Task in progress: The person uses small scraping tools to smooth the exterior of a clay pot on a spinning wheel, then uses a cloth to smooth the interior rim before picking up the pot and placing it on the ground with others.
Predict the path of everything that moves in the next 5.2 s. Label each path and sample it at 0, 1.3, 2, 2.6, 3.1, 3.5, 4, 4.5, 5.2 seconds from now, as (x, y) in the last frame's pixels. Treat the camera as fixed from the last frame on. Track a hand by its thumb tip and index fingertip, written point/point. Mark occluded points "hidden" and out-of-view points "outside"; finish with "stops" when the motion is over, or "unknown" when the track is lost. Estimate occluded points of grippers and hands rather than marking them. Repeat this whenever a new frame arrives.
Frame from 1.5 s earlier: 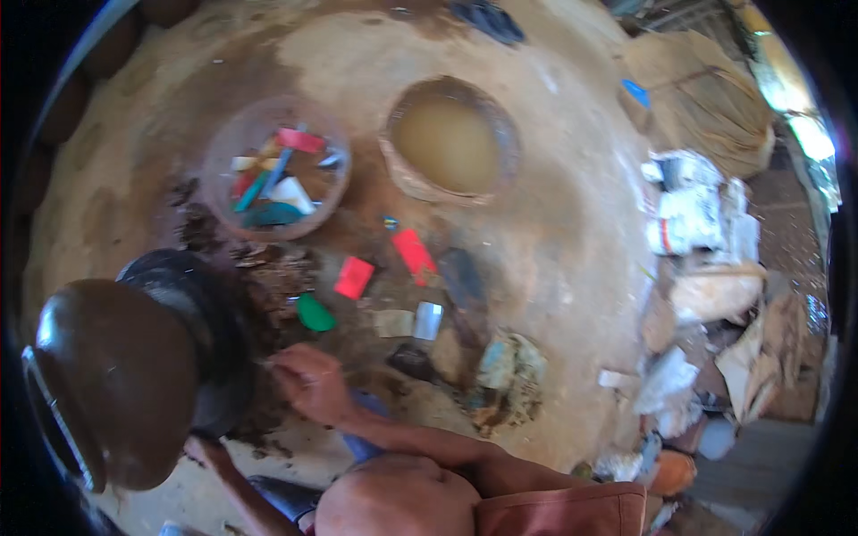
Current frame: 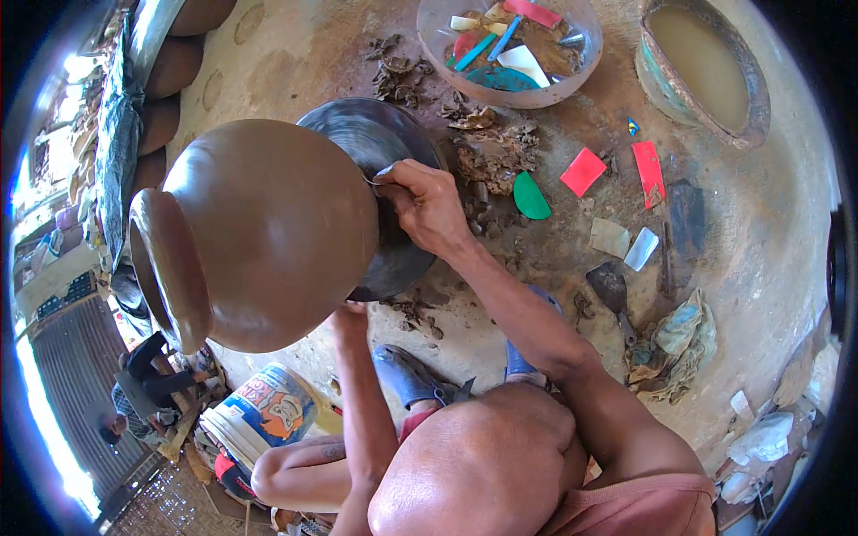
brown clay pot: (261, 236) (243, 243) (264, 226) (264, 228) (255, 232) (257, 230) (262, 227) (258, 233) (255, 226)
black pottery wheel: (375, 194) (354, 199) (381, 194) (377, 196) (368, 198) (370, 198) stops
small curved whitish scraper: (371, 181) (364, 180) (386, 169) (372, 171) (354, 184) (361, 189) (361, 198) (359, 205) (353, 214)
left hand: (321, 276)/(340, 261) (302, 287)/(322, 276) (410, 276)/(431, 275) (309, 279)/(336, 261) (316, 284)/(338, 269) (311, 283)/(332, 268) (334, 275)/(353, 264) (359, 287)/(381, 269) (318, 283)/(343, 269)
right hand: (394, 188)/(384, 182) (386, 192)/(375, 178) (406, 185)/(395, 173) (392, 182)/(382, 170) (376, 196)/(364, 184) (386, 204)/(372, 191) (384, 206)/(372, 196) (390, 213)/(373, 199) (386, 222)/(367, 210)

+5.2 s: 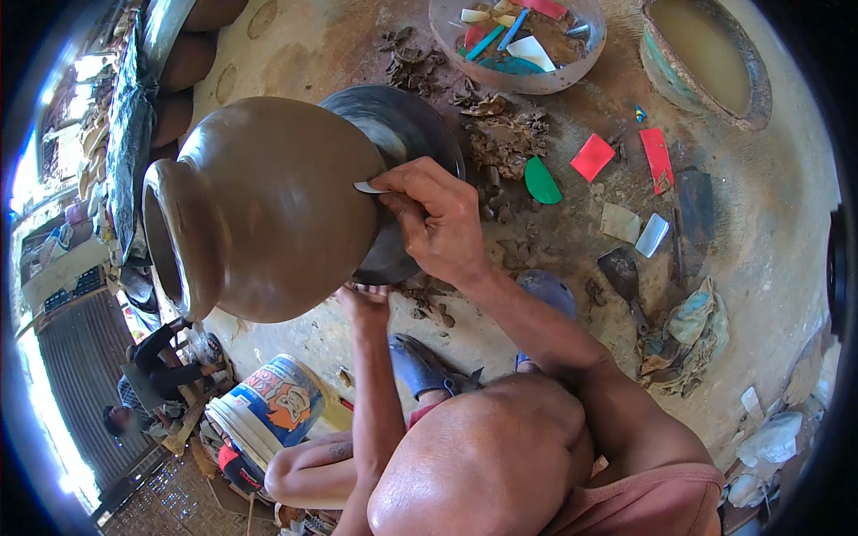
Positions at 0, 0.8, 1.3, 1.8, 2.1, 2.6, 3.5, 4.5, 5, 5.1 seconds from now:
small curved whitish scraper: (369, 188) (382, 199) (376, 199) (364, 202) (359, 209) (353, 255) (346, 172) (298, 144) (388, 161) (382, 115)
left hand: (330, 267)/(355, 256) (391, 261)/(410, 248) (386, 254)/(399, 238) (376, 260)/(398, 244) (340, 267)/(361, 251) (345, 251)/(364, 234) (348, 256)/(362, 244) (351, 265)/(368, 252) (362, 265)/(383, 249) (350, 267)/(368, 250)
right hand: (400, 197)/(382, 183) (411, 208)/(394, 198) (402, 210)/(387, 195) (394, 211)/(378, 197) (384, 219)/(376, 207) (387, 262)/(371, 249) (384, 173)/(371, 157) (334, 138)/(316, 125) (413, 181)/(401, 163) (404, 125)/(397, 113)

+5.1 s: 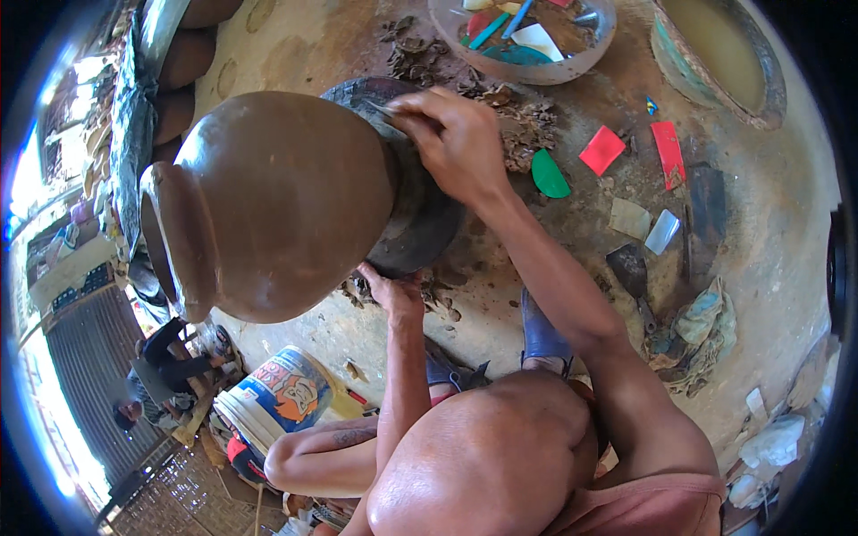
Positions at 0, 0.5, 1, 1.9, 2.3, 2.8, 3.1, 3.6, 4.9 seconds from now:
brown clay pot: (272, 208) (259, 221) (259, 220) (260, 218) (269, 209) (277, 206) (275, 203) (281, 200) (266, 212)
black pottery wheel: (397, 177) (384, 179) (384, 180) (388, 176) (395, 178) (403, 172) (407, 200) (404, 177) (391, 180)
small curved whitish scraper: (379, 109) (366, 214) (368, 145) (375, 242) (359, 105) (356, 256) (295, 119) (341, 180) (371, 137)
left hand: (353, 261)/(372, 243) (342, 261)/(354, 239) (342, 265)/(355, 246) (366, 264)/(390, 239) (324, 251)/(342, 235) (347, 245)/(353, 232) (335, 255)/(348, 243) (350, 254)/(363, 244) (327, 239)/(337, 230)
right hand: (403, 119)/(395, 106) (395, 222)/(381, 212) (396, 156)/(384, 144) (411, 241)/(391, 232) (390, 123)/(376, 112) (386, 249)/(371, 237) (331, 129)/(312, 114) (369, 193)/(346, 177) (393, 143)/(382, 132)

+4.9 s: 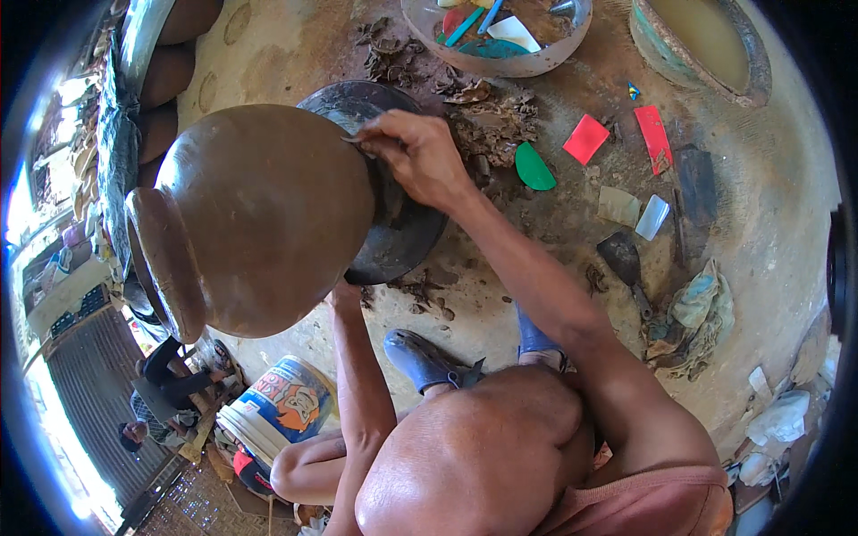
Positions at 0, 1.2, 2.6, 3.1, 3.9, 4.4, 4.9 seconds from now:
brown clay pot: (255, 221) (256, 219) (262, 216) (253, 219) (256, 219) (261, 220) (289, 198)
black pottery wheel: (378, 181) (381, 180) (383, 178) (377, 180) (378, 180) (382, 175) (393, 163)
small curved whitish scraper: (353, 139) (372, 174) (367, 182) (353, 199) (361, 208) (362, 259) (512, 117)
left hand: (318, 244)/(327, 235) (330, 261)/(352, 242) (337, 262)/(358, 246) (336, 255)/(361, 239) (338, 261)/(356, 252) (337, 261)/(355, 246) (345, 276)/(361, 273)
right hand: (375, 143)/(364, 134) (396, 184)/(382, 171) (399, 192)/(373, 179) (386, 204)/(368, 193) (392, 220)/(370, 204) (395, 253)/(375, 245) (564, 130)/(556, 105)

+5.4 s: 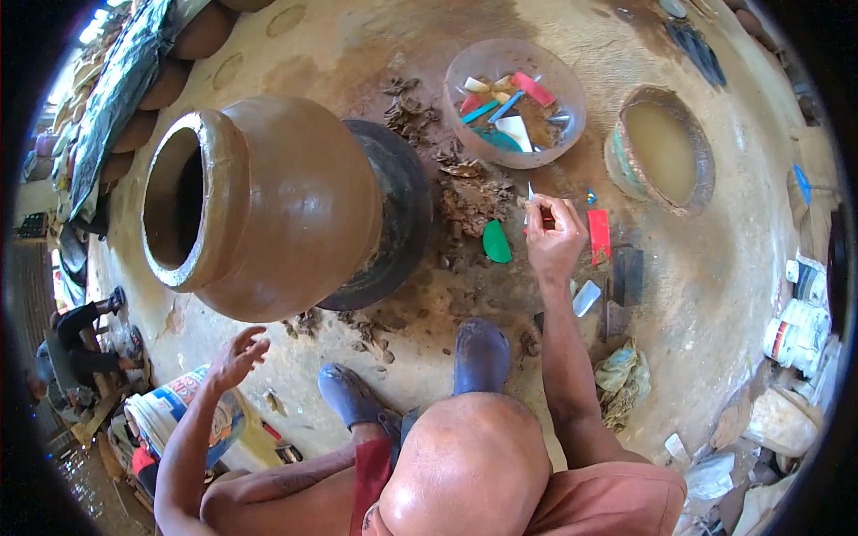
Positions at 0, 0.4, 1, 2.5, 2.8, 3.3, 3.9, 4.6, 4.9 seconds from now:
brown clay pot: (265, 209) (265, 209) (280, 204) (373, 153) (380, 150) (354, 156) (353, 166) (337, 167) (360, 162)
black pottery wheel: (375, 214) (375, 214) (389, 220) (354, 223) (363, 217) (360, 215) (344, 225) (340, 224) (351, 221)
small curved whitish scraper: (530, 194) (558, 186) (542, 264) (501, 279) stops
green half-round scraper: (496, 243) (496, 243) (496, 243) (169, 152) (201, 154) hidden hidden hidden (229, 213)
left hand: (266, 344)/(263, 334) (254, 328)/(258, 319) (296, 297)/(300, 283) (283, 196)/(293, 195) (283, 191)/(298, 193) (350, 290)/(360, 288) (298, 260)/(314, 256) (321, 270)/(339, 266) (300, 251)/(318, 247)
right hand: (536, 201)/(538, 198) (553, 194)/(554, 189) (557, 261)/(553, 251) (197, 130)/(168, 134) (217, 152)/(218, 140) (266, 150)/(266, 142) (243, 162)/(246, 146) (231, 184)/(237, 170) (238, 184)/(249, 170)

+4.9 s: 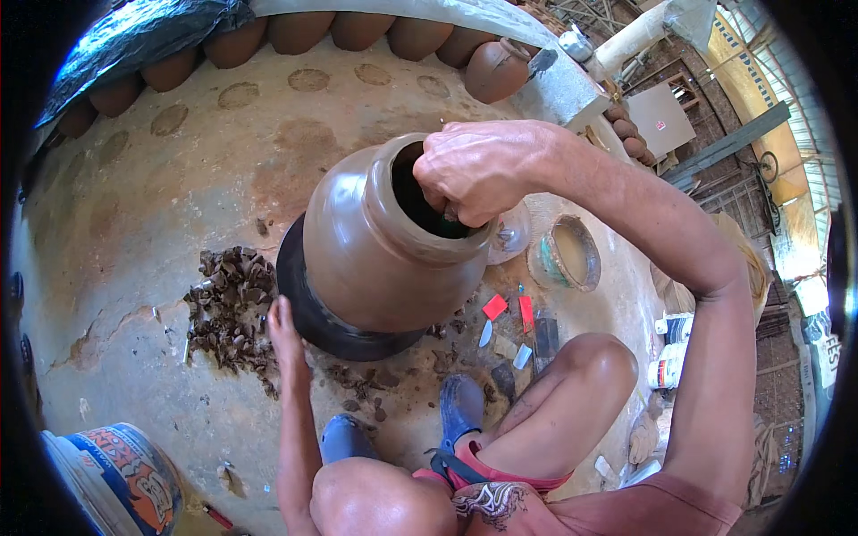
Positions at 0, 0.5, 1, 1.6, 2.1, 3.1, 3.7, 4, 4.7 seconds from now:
left hand: (291, 306)/(291, 310) (287, 308)/(287, 311) (317, 327)/(319, 334) (366, 347)/(376, 358) (345, 341)/(350, 350) (298, 316)/(310, 323) (291, 314)/(290, 318) (321, 332)/(325, 336) (350, 339)/(355, 350)
right hand: (468, 207)/(465, 203) (457, 207)/(457, 202) (453, 204)/(454, 202) (457, 212)/(458, 209) (449, 210)/(453, 206) (446, 210)/(443, 204) (443, 217)/(437, 208) (441, 220)/(435, 211) (431, 225)/(430, 219)

